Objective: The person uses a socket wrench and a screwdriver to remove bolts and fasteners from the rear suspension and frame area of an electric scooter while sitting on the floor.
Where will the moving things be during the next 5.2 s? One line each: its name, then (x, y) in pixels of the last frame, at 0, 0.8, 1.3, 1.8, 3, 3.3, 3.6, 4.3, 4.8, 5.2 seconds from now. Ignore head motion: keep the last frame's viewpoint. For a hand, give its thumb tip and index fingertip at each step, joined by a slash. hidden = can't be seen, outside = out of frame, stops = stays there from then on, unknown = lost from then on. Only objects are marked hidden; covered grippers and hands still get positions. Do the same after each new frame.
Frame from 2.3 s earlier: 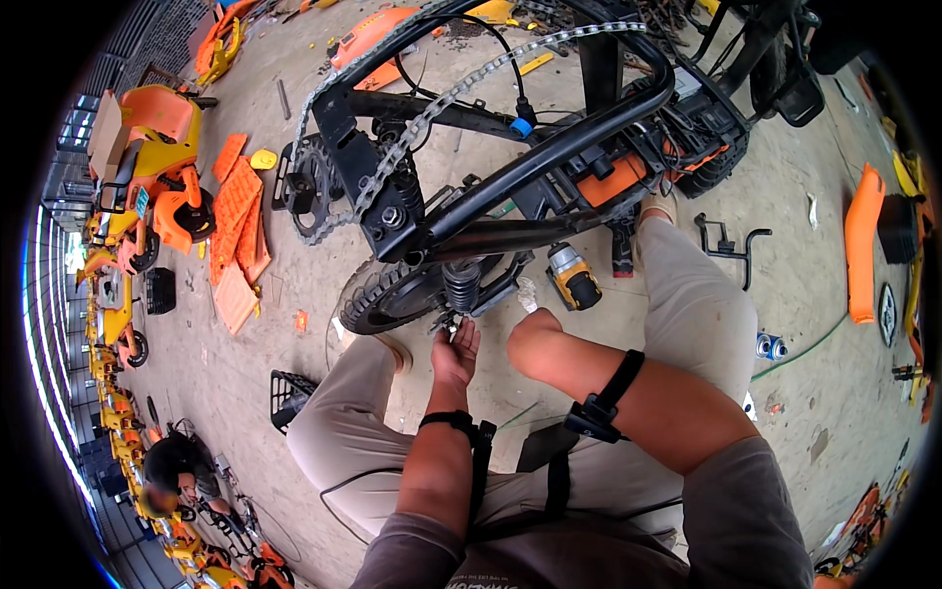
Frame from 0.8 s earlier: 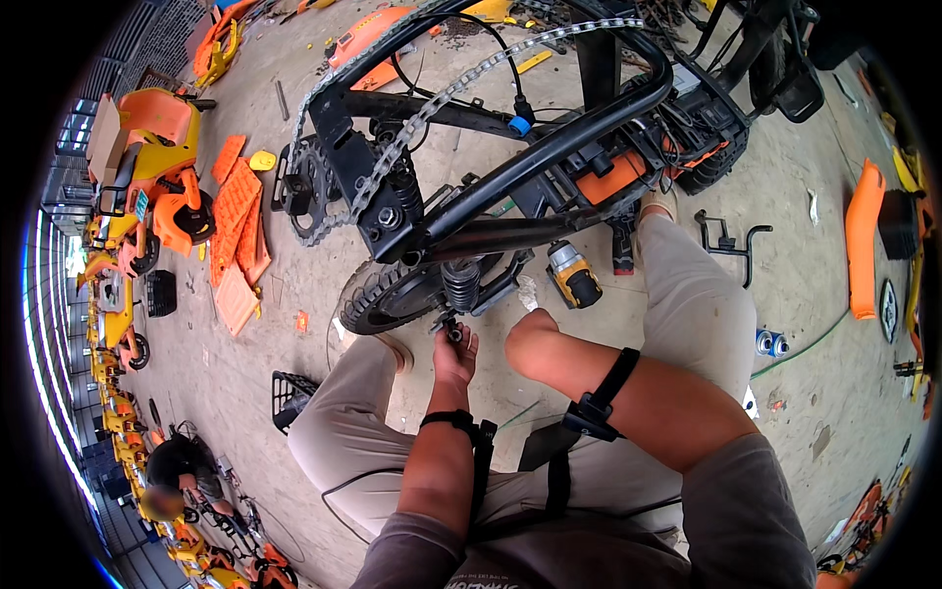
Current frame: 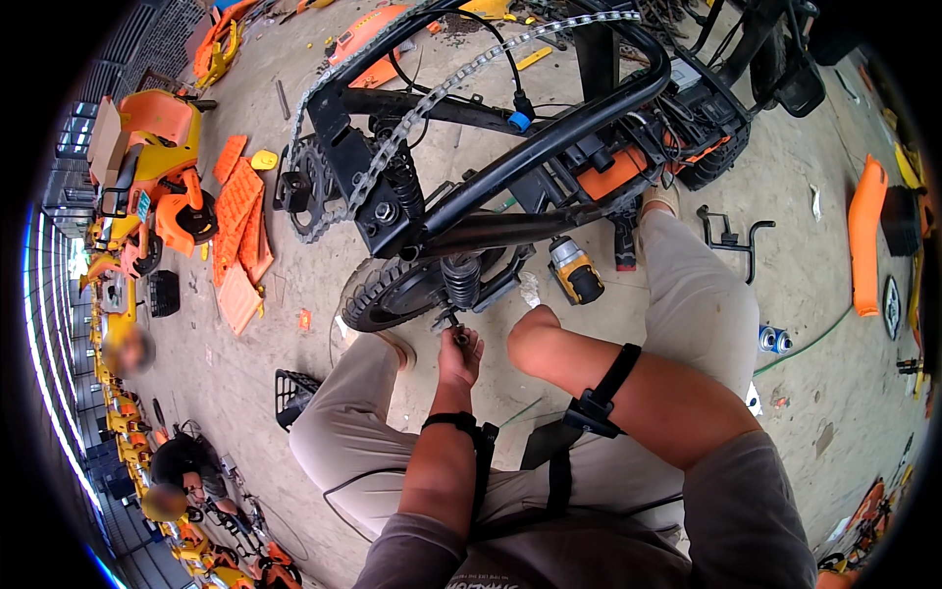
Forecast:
ratchet socket wrench with red handle: hidden (561, 381) (498, 360) (477, 349) (488, 342) (496, 332) (498, 324) (491, 333) stops
silver flange nut: (461, 339) (481, 325) (280, 415) (302, 355) (373, 312) (377, 311) (391, 317) (404, 323) stops
silver washer ring: hidden (487, 311) (276, 411) (299, 349) (363, 293) (364, 292) (380, 292) (397, 288) stops
left hand: (454, 326)/(461, 329) (469, 311)/(484, 314) (264, 428)/(294, 396) (284, 353)/(306, 356) (356, 293)/(369, 293) (357, 290)/(376, 291) (373, 289)/(394, 289) (389, 286)/(406, 295) (390, 287)/(414, 291) (390, 287)/(417, 290)
right hand: (534, 353)/(532, 353) (573, 375)/(578, 365) (557, 387)/(542, 373) (493, 386)/(490, 376) (469, 368)/(483, 355) (474, 356)/(493, 351) (480, 347)/(499, 347) (474, 357)/(497, 361) (474, 346)/(506, 357) (472, 342)/(498, 354)

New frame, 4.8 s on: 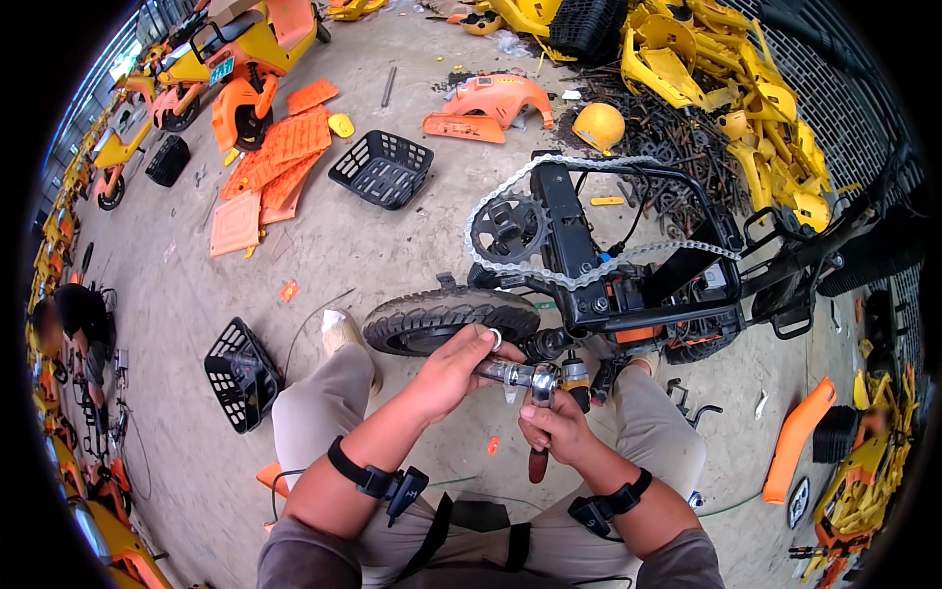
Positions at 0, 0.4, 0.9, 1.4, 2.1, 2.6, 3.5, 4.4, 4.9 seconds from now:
ratchet socket wrench with red handle: (542, 408) (541, 409) (535, 418) (532, 422) (536, 439) (555, 438) (554, 427) (545, 425) (552, 406)
silver washer ring: (492, 339) (492, 339) (490, 334) (500, 343) (477, 323) hidden hidden hidden hidden
left hand: (488, 333)/(501, 346) (488, 332)/(502, 346) (485, 332)/(497, 345) (495, 342)/(505, 350) (472, 317)/(482, 327) (489, 409)/(490, 416) (438, 380)/(447, 379) (440, 383)/(447, 385) (490, 401)/(508, 383)
right hand: (527, 409)/(542, 427) (527, 405)/(538, 423) (523, 401)/(530, 418) (524, 398)/(525, 416) (521, 408)/(514, 421) (537, 408)/(530, 427) (536, 400)/(530, 415) (524, 402)/(521, 414) (531, 388)/(531, 393)

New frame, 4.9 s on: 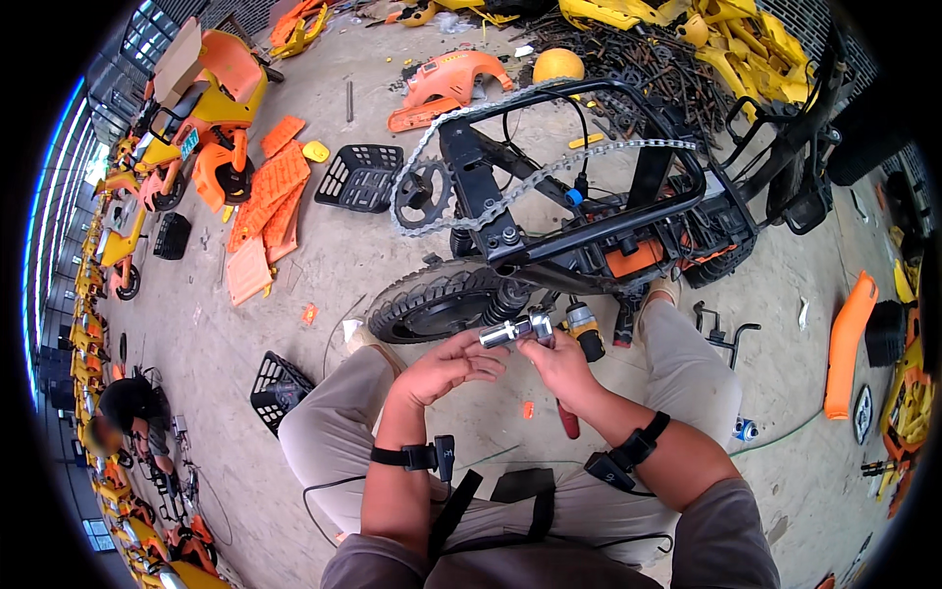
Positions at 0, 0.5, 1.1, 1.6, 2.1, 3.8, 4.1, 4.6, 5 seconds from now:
ratchet socket wrench with red handle: (549, 358) (528, 342) (517, 337) (515, 341) stops
left hand: (481, 365)/(499, 344) (465, 355)/(480, 335) (469, 367)/(468, 367) (467, 360)/(468, 352) (470, 361)/(465, 350) (431, 373)/(432, 363) (451, 371)/(448, 356) (450, 369)/(446, 356) (434, 370)/(426, 359)
right hand: (521, 343)/(525, 348) (510, 348)/(518, 347) (504, 349)/(510, 352) (499, 354)/(506, 352) stops

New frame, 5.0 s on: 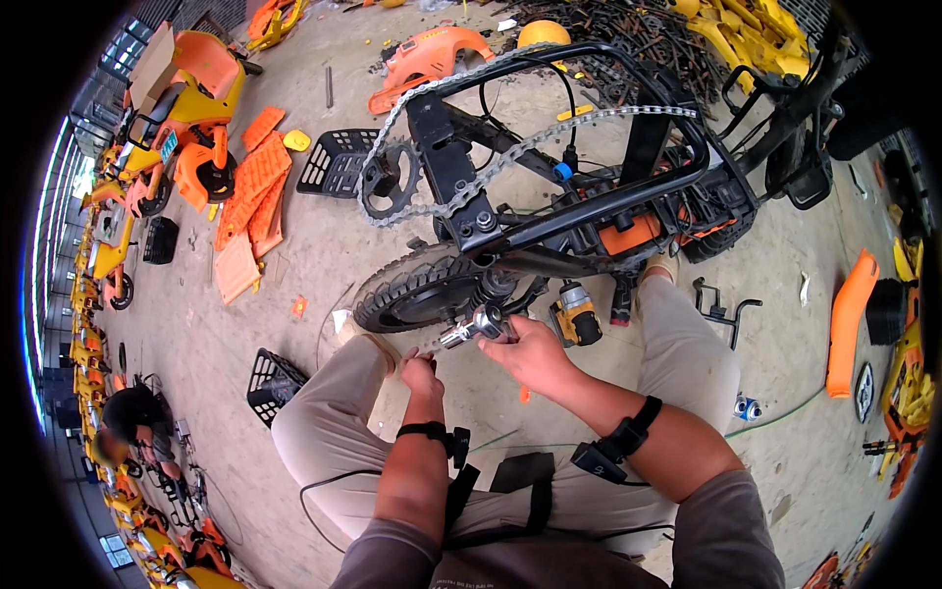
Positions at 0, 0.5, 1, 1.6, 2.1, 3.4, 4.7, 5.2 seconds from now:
ratchet socket wrench with red handle: (496, 327) (496, 328) (524, 360) (503, 376) (489, 383) (528, 362) (508, 376) (486, 384)
left hand: (425, 358)/(417, 347) (429, 356)/(423, 344) (450, 345)/(477, 358) (473, 353)/(472, 360) (474, 356)/(470, 366) (492, 361)/(497, 368) (468, 358)/(467, 363) (463, 353)/(461, 364)
right hand: (483, 345)/(494, 345) (483, 347)/(494, 345) (504, 380)/(499, 374) (526, 378)/(525, 368) (507, 384)/(509, 379) (503, 394)/(510, 379) (535, 374)/(539, 368) (505, 382)/(504, 377)

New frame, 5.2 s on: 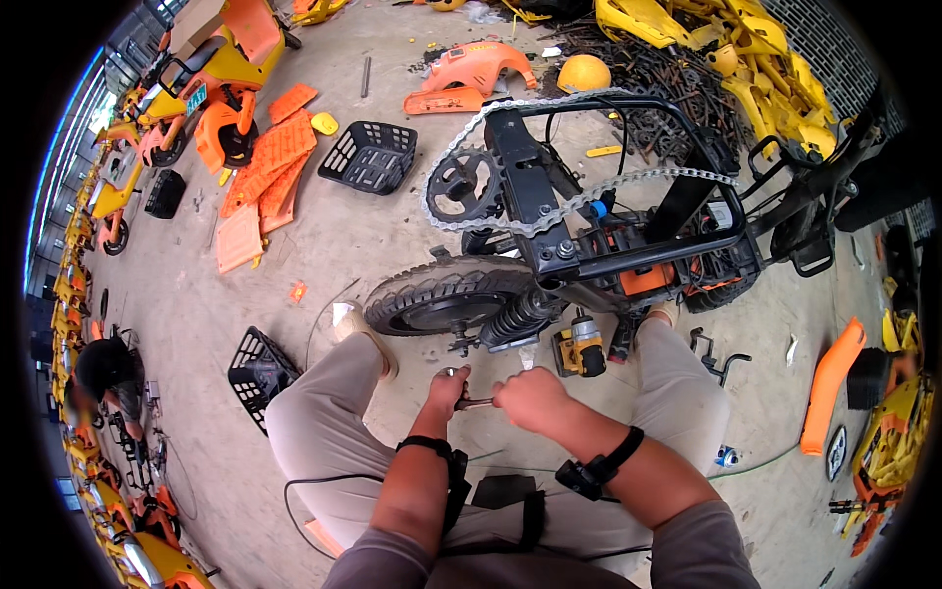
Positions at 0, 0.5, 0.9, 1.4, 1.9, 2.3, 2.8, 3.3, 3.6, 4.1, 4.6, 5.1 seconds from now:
ratchet socket wrench with red handle: (489, 401) (511, 392) (484, 403) (524, 389) (493, 394) (514, 389) (504, 386) (480, 386) (496, 382) (501, 378) (518, 376) (511, 378)
left hand: (468, 366)/(463, 377) (473, 363)/(468, 376) (462, 367)/(461, 378) (481, 362)/(476, 373) (467, 363)/(464, 373) (475, 368)/(472, 376) (479, 368)/(477, 372) (478, 359)/(476, 370) (478, 358)/(475, 369) (478, 355)/(473, 363) stops
right hand: (513, 401)/(513, 396) (545, 390)/(543, 385) (512, 403)/(512, 399) (553, 385)/(556, 382) (513, 395)/(517, 391) (537, 381)/(541, 380) (529, 386)/(531, 384) (505, 381)/(504, 375) (521, 377)/(524, 369) (524, 378)/(528, 371) (536, 381)/(546, 368) (480, 405)/(477, 391)

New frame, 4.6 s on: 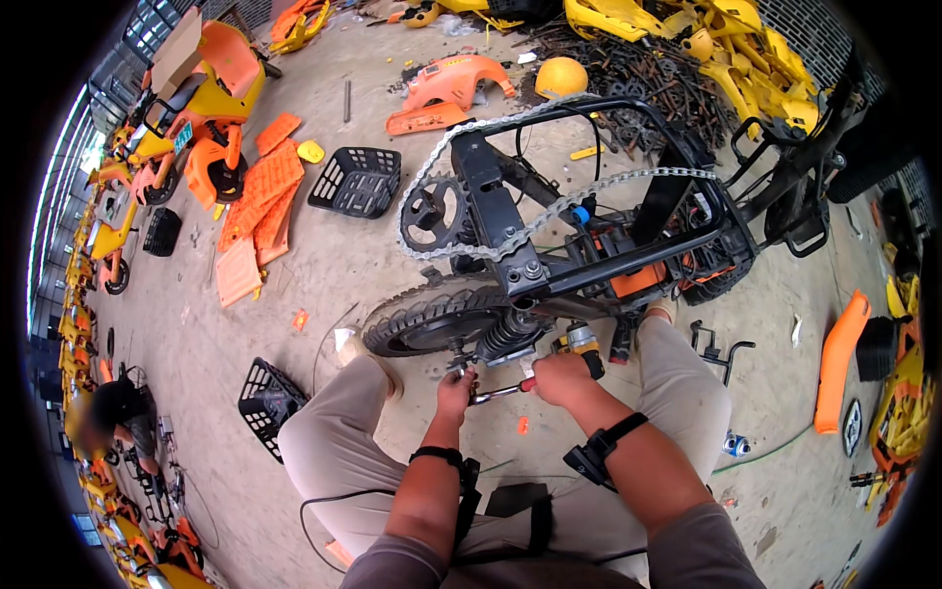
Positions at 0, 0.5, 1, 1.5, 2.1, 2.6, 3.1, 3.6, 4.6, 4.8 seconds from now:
ratchet socket wrench with red handle: (517, 387) (510, 390) (502, 393) (512, 391) (494, 396) (491, 400) (518, 381) (518, 383) (511, 380) (494, 390)
right hand: (533, 391)/(543, 378) (477, 420)/(474, 407) (525, 394)/(521, 387) (547, 391)/(546, 388) (519, 401)/(521, 398) (496, 421)/(499, 407) (548, 388)/(556, 373) (543, 394)/(549, 376) (535, 389)/(537, 376) (498, 408)/(499, 394)

